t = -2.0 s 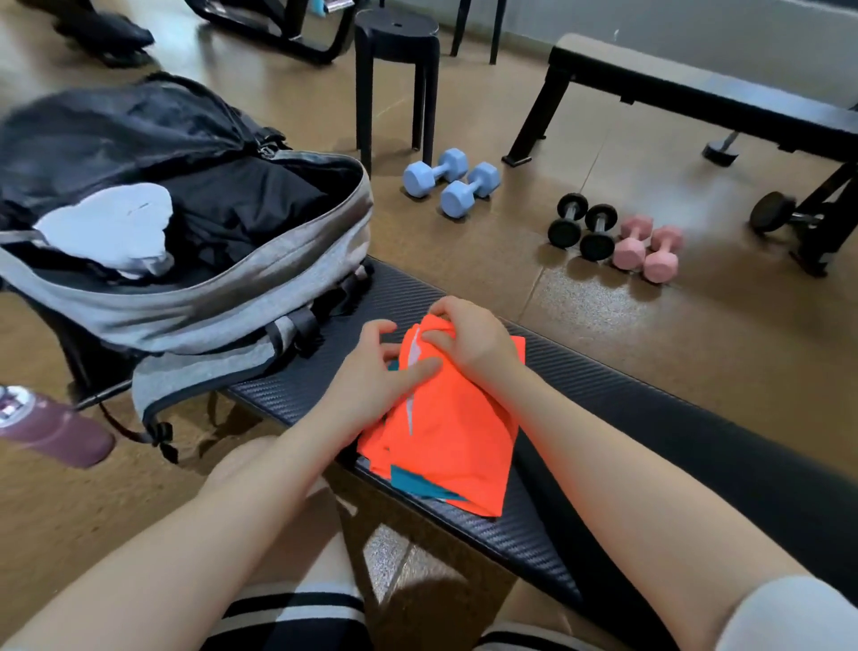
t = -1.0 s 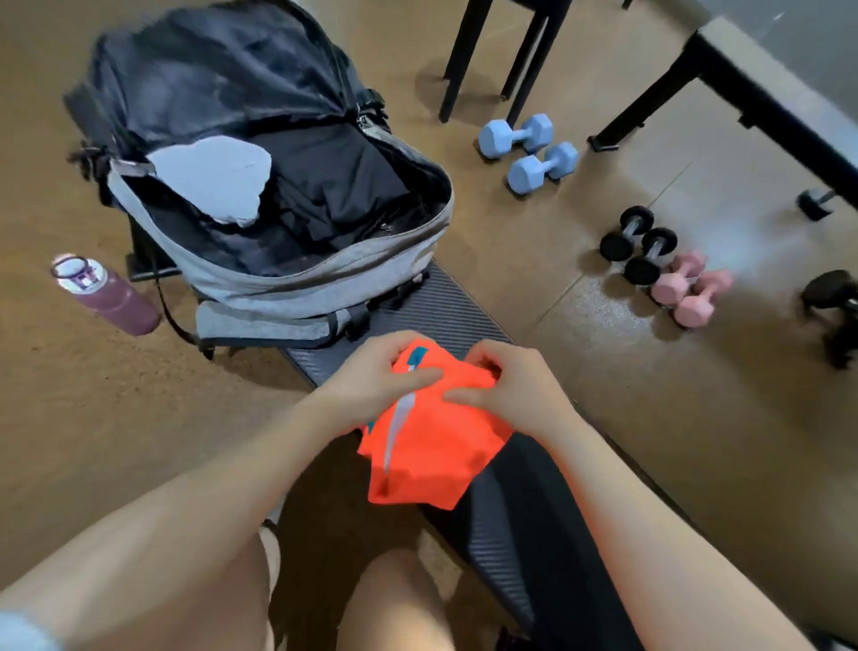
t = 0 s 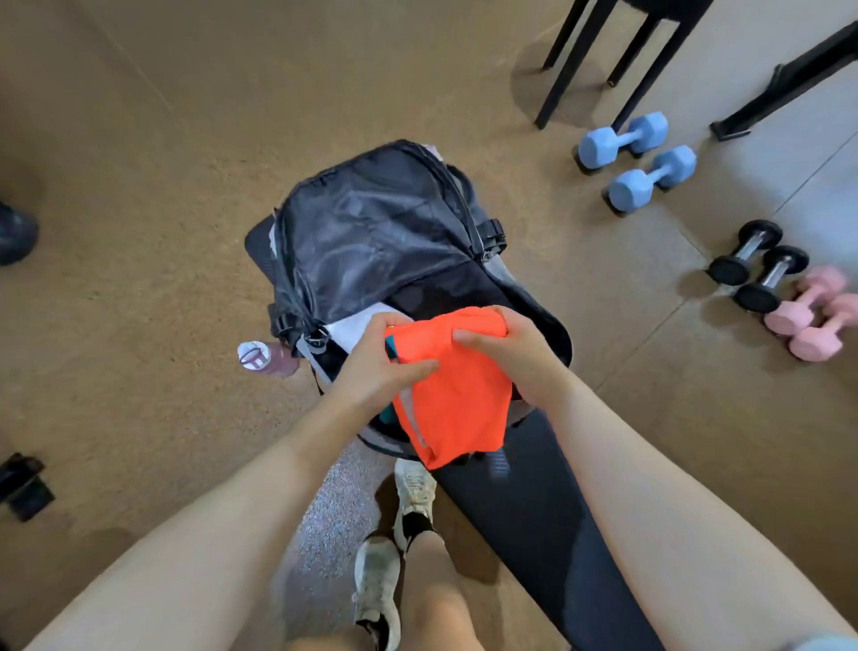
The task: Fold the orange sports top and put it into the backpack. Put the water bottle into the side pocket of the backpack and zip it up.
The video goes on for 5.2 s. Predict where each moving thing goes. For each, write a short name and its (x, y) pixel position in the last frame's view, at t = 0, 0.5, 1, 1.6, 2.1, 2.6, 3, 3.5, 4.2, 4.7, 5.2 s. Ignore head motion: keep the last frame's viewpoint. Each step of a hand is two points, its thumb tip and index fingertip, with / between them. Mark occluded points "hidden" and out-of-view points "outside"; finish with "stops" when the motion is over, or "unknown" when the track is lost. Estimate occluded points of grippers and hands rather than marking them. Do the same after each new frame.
orange sports top: (453, 384) (426, 327) (431, 330) (423, 345) (423, 345) (423, 345) hidden hidden hidden hidden hidden
grey and black backpack: (395, 268) (395, 268) (399, 282) (415, 291) (426, 309) (417, 307) (409, 292) (430, 289) (526, 304) stops
purple water bottle: (268, 358) (268, 358) (268, 358) (268, 358) (268, 358) (268, 358) (268, 358) (268, 358) (268, 358) (258, 359) (177, 348)
left hand: (439, 364)/(416, 329) (439, 345)/(455, 321) (443, 413)/(470, 331) (334, 264)/(332, 238) (284, 201)/(281, 202) (342, 282)/(349, 250) (364, 366)/(365, 355) (284, 425)/(295, 413) (109, 363)/(118, 358) (190, 379)/(197, 376) (160, 365)/(156, 320)
right hand: (452, 335)/(461, 319) (471, 318)/(474, 302) (517, 421)/(511, 422) (391, 285)/(386, 287) (388, 250)/(379, 252) (387, 235)/(372, 232) (510, 401)/(495, 402) (407, 430)/(422, 430) (205, 360)/(217, 356) (244, 362)/(248, 343) (165, 345)/(173, 316)

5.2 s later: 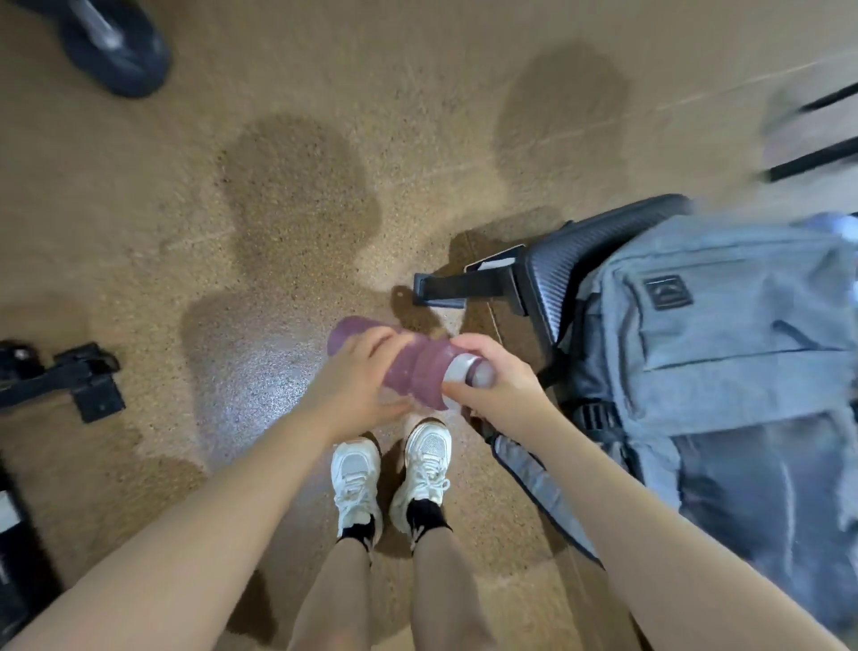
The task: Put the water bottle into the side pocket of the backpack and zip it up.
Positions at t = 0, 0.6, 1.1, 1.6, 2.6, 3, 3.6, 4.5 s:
grey and black backpack: (717, 409) (717, 409) (717, 409) (717, 409) (569, 400) (578, 399) (586, 395) (580, 383)
purple water bottle: (409, 362) outside outside outside (844, 455) (849, 457) (856, 444) (837, 434)
left hand: (415, 400)/(412, 328) (797, 606)/outside outside outside (816, 359)/(799, 347) (822, 374)/(826, 350) (848, 348)/(857, 348) outside/(846, 357)
right hand: (445, 388)/(449, 342) outside outside outside (842, 443)/outside (844, 443)/outside (842, 436)/outside (842, 405)/(838, 384)

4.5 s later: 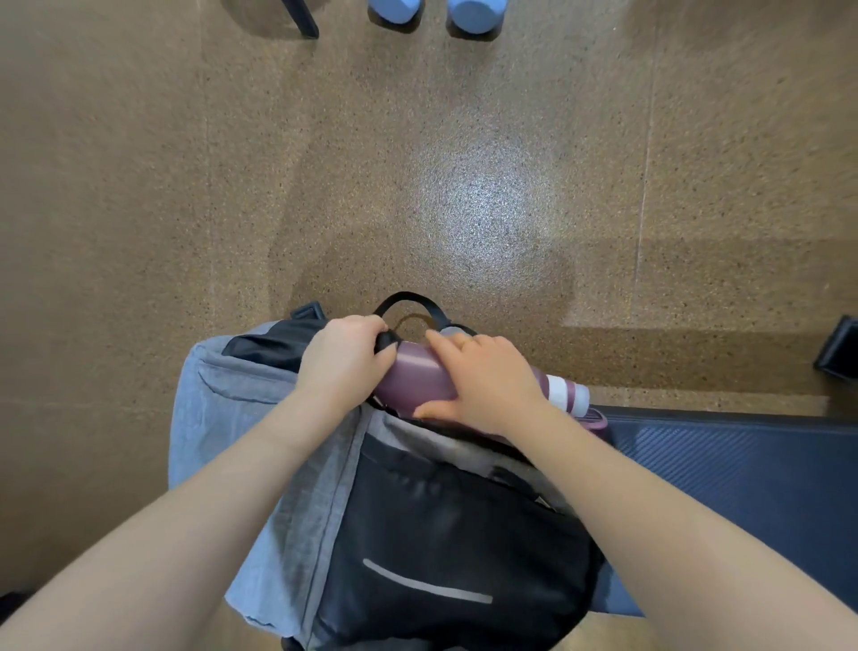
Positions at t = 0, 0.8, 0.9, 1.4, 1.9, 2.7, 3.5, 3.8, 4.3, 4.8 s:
grey and black backpack: (382, 483) (381, 494) (382, 495) (386, 505) (376, 497) (368, 492) (343, 499) (341, 496) (351, 495) (360, 504)
purple water bottle: (463, 384) (449, 387) (447, 389) (453, 387) (422, 372) (410, 363) (408, 353) stops
left hand: (393, 335)/(386, 326) (388, 338)/(387, 307) (388, 344)/(391, 316) (387, 348)/(379, 341) (383, 330)/(384, 330) (382, 340)/(374, 326) (348, 334)/(330, 322) (347, 345)/(344, 318) (367, 397)/(373, 398) (506, 424)/(488, 401)
right hand: (411, 400)/(425, 327) (468, 420)/(473, 367) (457, 426)/(464, 359) (493, 424)/(498, 370) (429, 401)/(430, 360) (431, 371)/(435, 360) (369, 371)/(381, 378) (389, 392)/(392, 396) (519, 409)/(523, 415) (540, 434)/(545, 437)

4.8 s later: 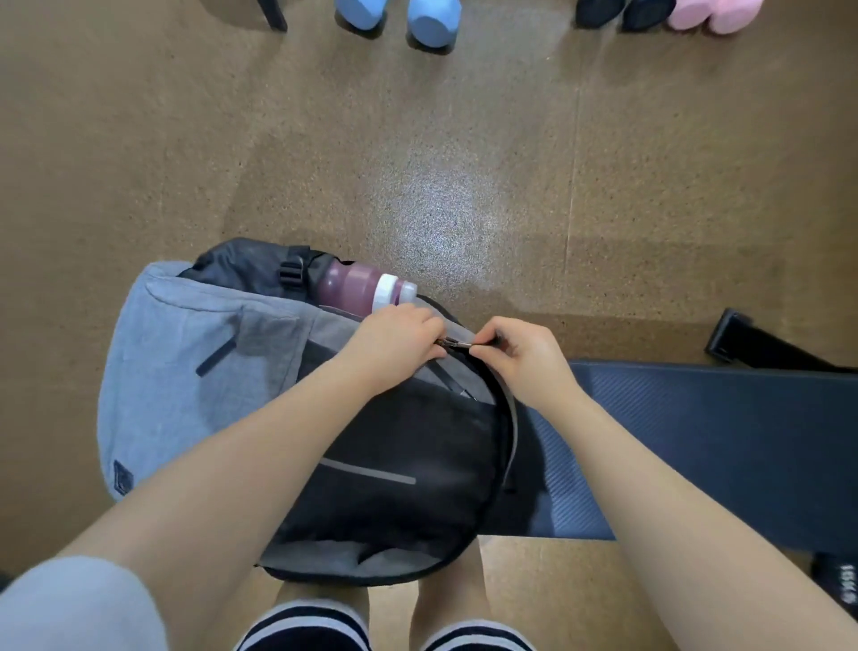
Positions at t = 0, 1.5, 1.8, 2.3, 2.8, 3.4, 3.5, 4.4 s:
grey and black backpack: (308, 416) (309, 419) (304, 466) (296, 471) (299, 453) (286, 446) stops
left hand: (442, 344)/(428, 330) (491, 487)/(493, 485) (466, 543)/(458, 526) (413, 600)/(405, 639) (352, 599)/(347, 584) (294, 603)/(298, 584) (270, 595)/(278, 575) (139, 424)/(102, 382)
right hand: (470, 350)/(474, 352) (477, 584)/(482, 595) (414, 613)/(419, 638) (426, 638)/(421, 639) (450, 564)/(443, 598) (353, 584)/(336, 613) (357, 579)/(339, 607) (284, 484)/(326, 437)

